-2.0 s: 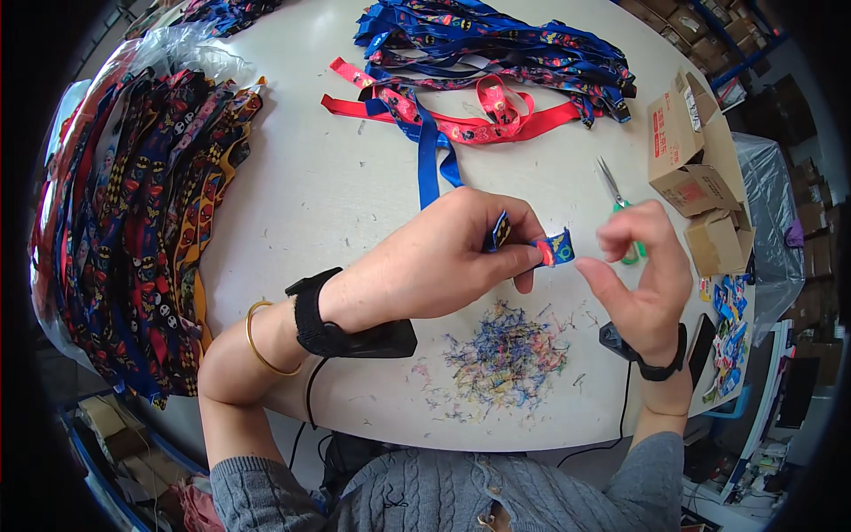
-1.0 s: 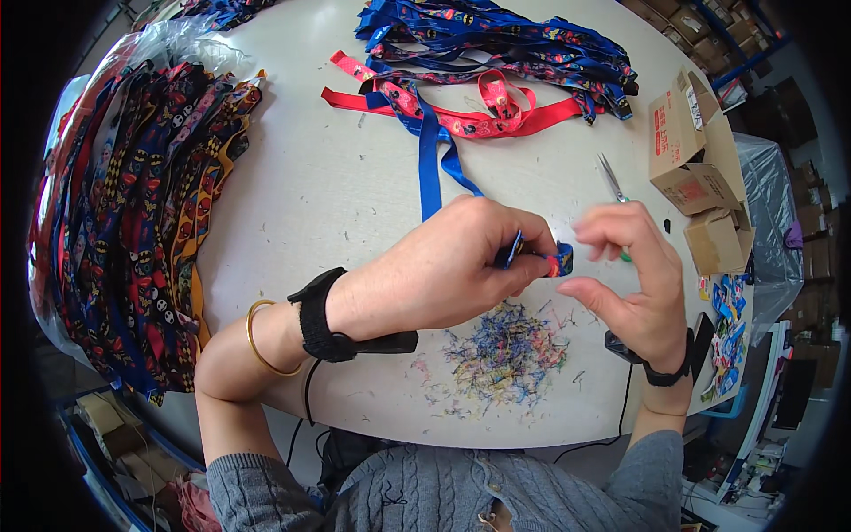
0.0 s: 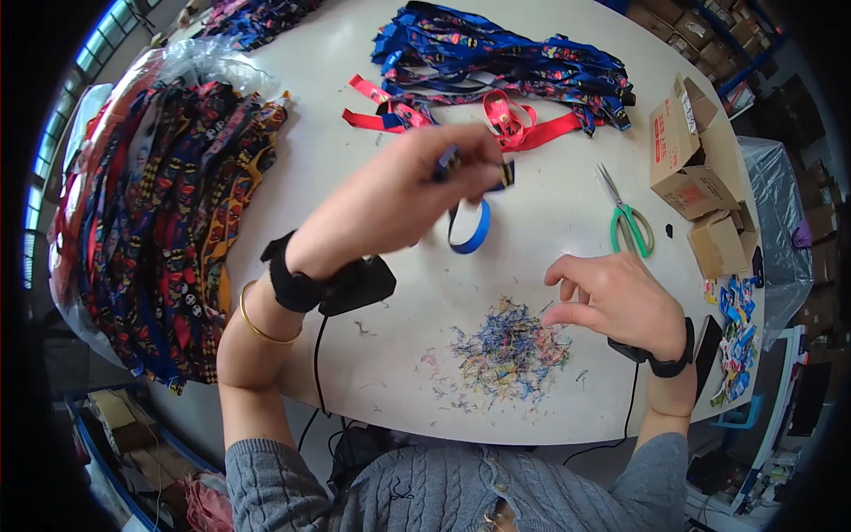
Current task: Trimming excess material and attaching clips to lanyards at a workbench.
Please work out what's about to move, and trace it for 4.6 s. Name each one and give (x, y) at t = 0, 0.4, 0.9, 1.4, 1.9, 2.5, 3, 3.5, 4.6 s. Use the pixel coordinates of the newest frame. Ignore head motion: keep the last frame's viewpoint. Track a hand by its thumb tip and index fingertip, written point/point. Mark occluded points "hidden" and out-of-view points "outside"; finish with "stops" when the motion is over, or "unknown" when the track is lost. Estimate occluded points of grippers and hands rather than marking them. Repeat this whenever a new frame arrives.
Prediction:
blue patterned lanyard: (463, 199) outside (77, 122) hidden hidden hidden hidden hidden hidden
narrow pink printed lanyard: (503, 122) (503, 122) (503, 122) (503, 122) (510, 119) (487, 75) (367, 211) (367, 197) (514, 196)
green-handled scissors: (622, 213) (622, 213) (622, 213) (622, 213) (622, 213) (615, 214) (618, 213) (617, 214) (629, 177)
right hand: (563, 300)/(568, 275) (584, 300)/(596, 269) (612, 303)/(626, 274) (595, 305)/(607, 276) (618, 252)/(633, 233) (626, 242)/(638, 234) (623, 238)/(640, 230) (620, 239)/(637, 229) (644, 206)/(617, 190)

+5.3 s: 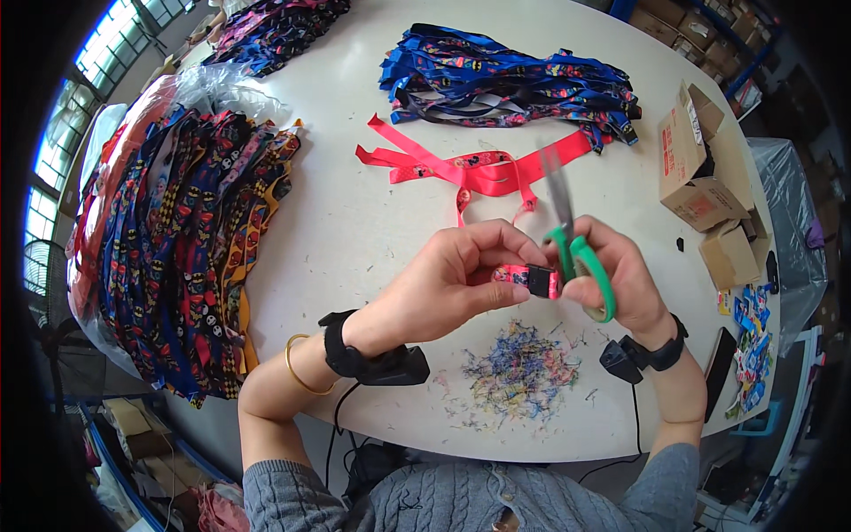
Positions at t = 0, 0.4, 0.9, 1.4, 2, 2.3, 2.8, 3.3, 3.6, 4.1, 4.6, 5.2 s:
narrow pink printed lanyard: (516, 273) (519, 257) (495, 215) (475, 198) (518, 237) (532, 257) (532, 258) (532, 286) (536, 249) (470, 199) (467, 203) (476, 211)
green-handled scissors: (569, 242) (600, 216) (597, 242) (572, 280) (566, 289) (565, 297) (577, 292) (592, 233) (612, 221) (600, 262) (564, 295) (566, 295)
left hand: (526, 296)/(537, 257) (504, 274)/(508, 247) (487, 212)/(503, 230) (476, 193)/(502, 208) (529, 260)/(525, 286) (555, 288)/(542, 322) (531, 297)/(503, 311) (539, 315)/(521, 315) (507, 267)/(504, 267) (463, 184)/(468, 179) (466, 180)/(488, 169) (472, 191)/(494, 173)
right hand: (573, 282)/(564, 239) (583, 258)/(589, 225) (651, 266)/(581, 262) (647, 296)/(563, 316) (649, 315)/(542, 332) (661, 314)/(528, 323) (676, 288)/(559, 355) (577, 268)/(567, 254) (584, 273)/(589, 251) (652, 321)/(574, 297) (653, 327)/(551, 339) (654, 327)/(552, 338)

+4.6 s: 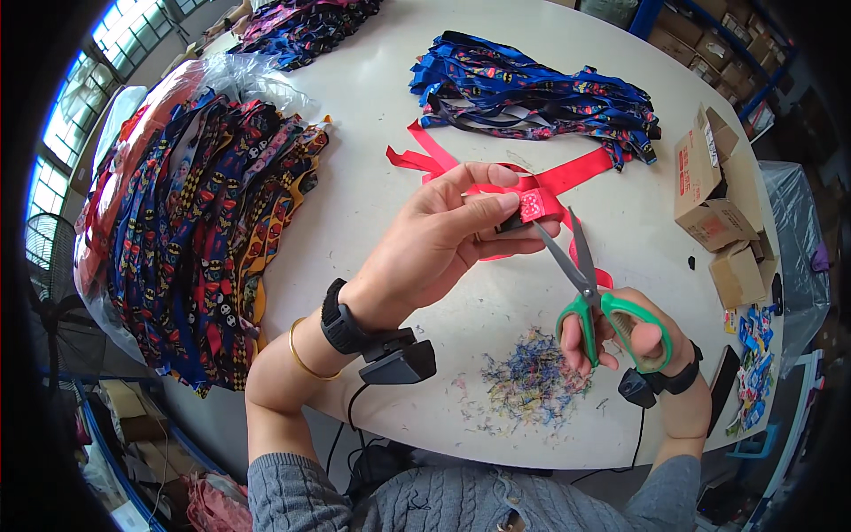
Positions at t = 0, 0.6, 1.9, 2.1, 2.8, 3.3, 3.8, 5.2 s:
narrow pink printed lanyard: (536, 205) (541, 211) (562, 278) (561, 272) (539, 269) (555, 254) (579, 266) (568, 289)
green-handled scissors: (593, 301) (595, 300) (596, 312) (600, 303) (626, 226) (632, 243) (625, 240) (625, 240)
left hand: (504, 187)/(525, 178) (510, 197)/(530, 182) (560, 303)/(547, 312) (562, 294)/(541, 303) (542, 271)/(531, 289) (542, 262)/(561, 244) (555, 272)/(572, 276) (559, 296)/(554, 303)
right hand: (674, 331)/(571, 345) (674, 332)/(573, 344) (699, 322)/(562, 367) (699, 301)/(571, 367) (631, 243)/(641, 250) (641, 252)/(651, 239) (586, 291)/(598, 281) (590, 296)/(598, 300)

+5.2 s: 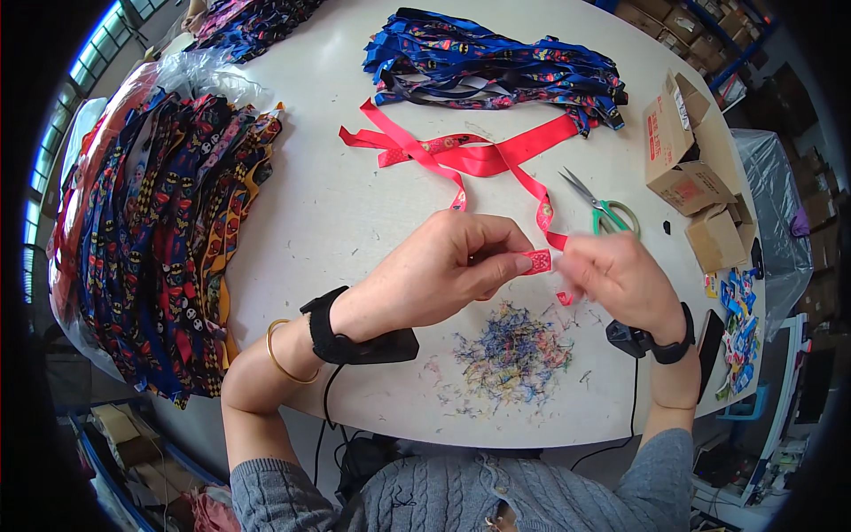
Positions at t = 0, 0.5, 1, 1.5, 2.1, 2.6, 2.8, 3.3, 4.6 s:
narrow pink printed lanyard: (537, 258) (544, 264) (537, 256) (537, 250) (545, 230) (557, 242) (538, 251) (540, 267) (540, 266)
left hand: (527, 266)/(523, 274) (528, 272)/(527, 275) (528, 261)/(527, 266) (521, 255)/(524, 261) (516, 242)/(505, 246) (511, 229)/(527, 221) (526, 264)/(534, 250) (529, 273)/(524, 276) (519, 289)/(518, 279)
right hand: (562, 264)/(571, 268) (563, 253)/(568, 253) (551, 273)/(563, 259) (562, 287)/(567, 258) (571, 292)/(580, 282) (589, 234)/(585, 234) (574, 242)/(567, 242) (547, 266)/(547, 263) (566, 242)/(565, 256)

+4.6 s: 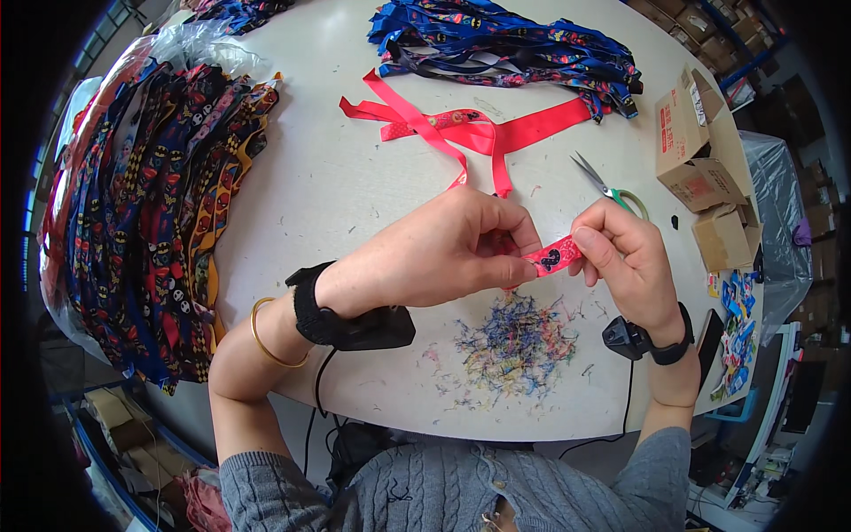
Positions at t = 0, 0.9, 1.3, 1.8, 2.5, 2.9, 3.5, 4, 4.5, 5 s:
narrow pink printed lanyard: (553, 255) (544, 253) (544, 255) (528, 252) outside (143, 130) (191, 223) (216, 214) stops
wide red lanyard with blue tag: (505, 137) (505, 137) (505, 137) (505, 137) (505, 137) (505, 137) (505, 137) (505, 137) (537, 104) (431, 170)
left hand: (530, 279)/(529, 268) (536, 276)/(533, 269) (535, 273)/(538, 266) (534, 249)/(522, 245) unknown
right hand: (582, 231)/(579, 246) (556, 277)/(565, 254) (563, 270)/(565, 260) (588, 239)/(588, 244) (670, 250)/(663, 253) (666, 252)/(663, 260) (625, 246)/(630, 252) (592, 305)/(602, 276) (592, 295)/(603, 265) (625, 236)/(638, 219)

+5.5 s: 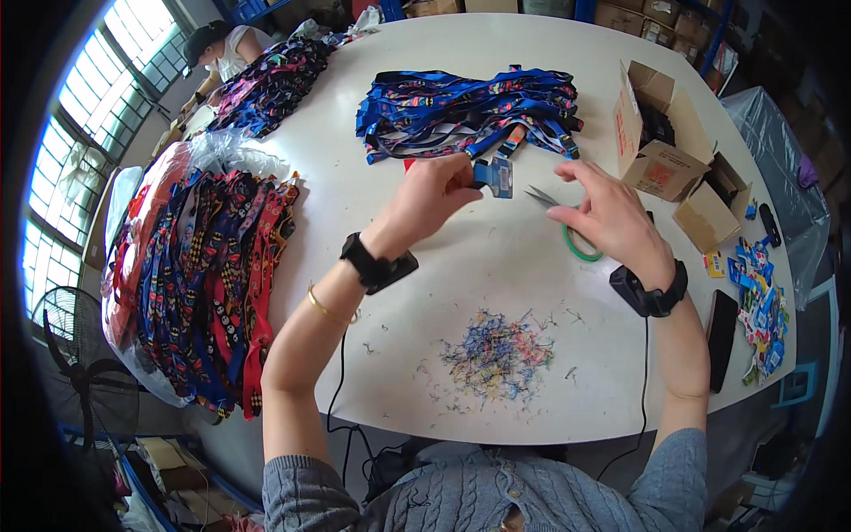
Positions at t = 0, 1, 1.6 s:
wide red lanyard with blue tag: (459, 176) (430, 219) (427, 223)
left hand: (472, 201)/(462, 193) (502, 242)/(491, 232) (501, 224)/(498, 221)
right hand: (563, 215)/(570, 185) (522, 240)/(524, 197) (499, 249)/(507, 188)

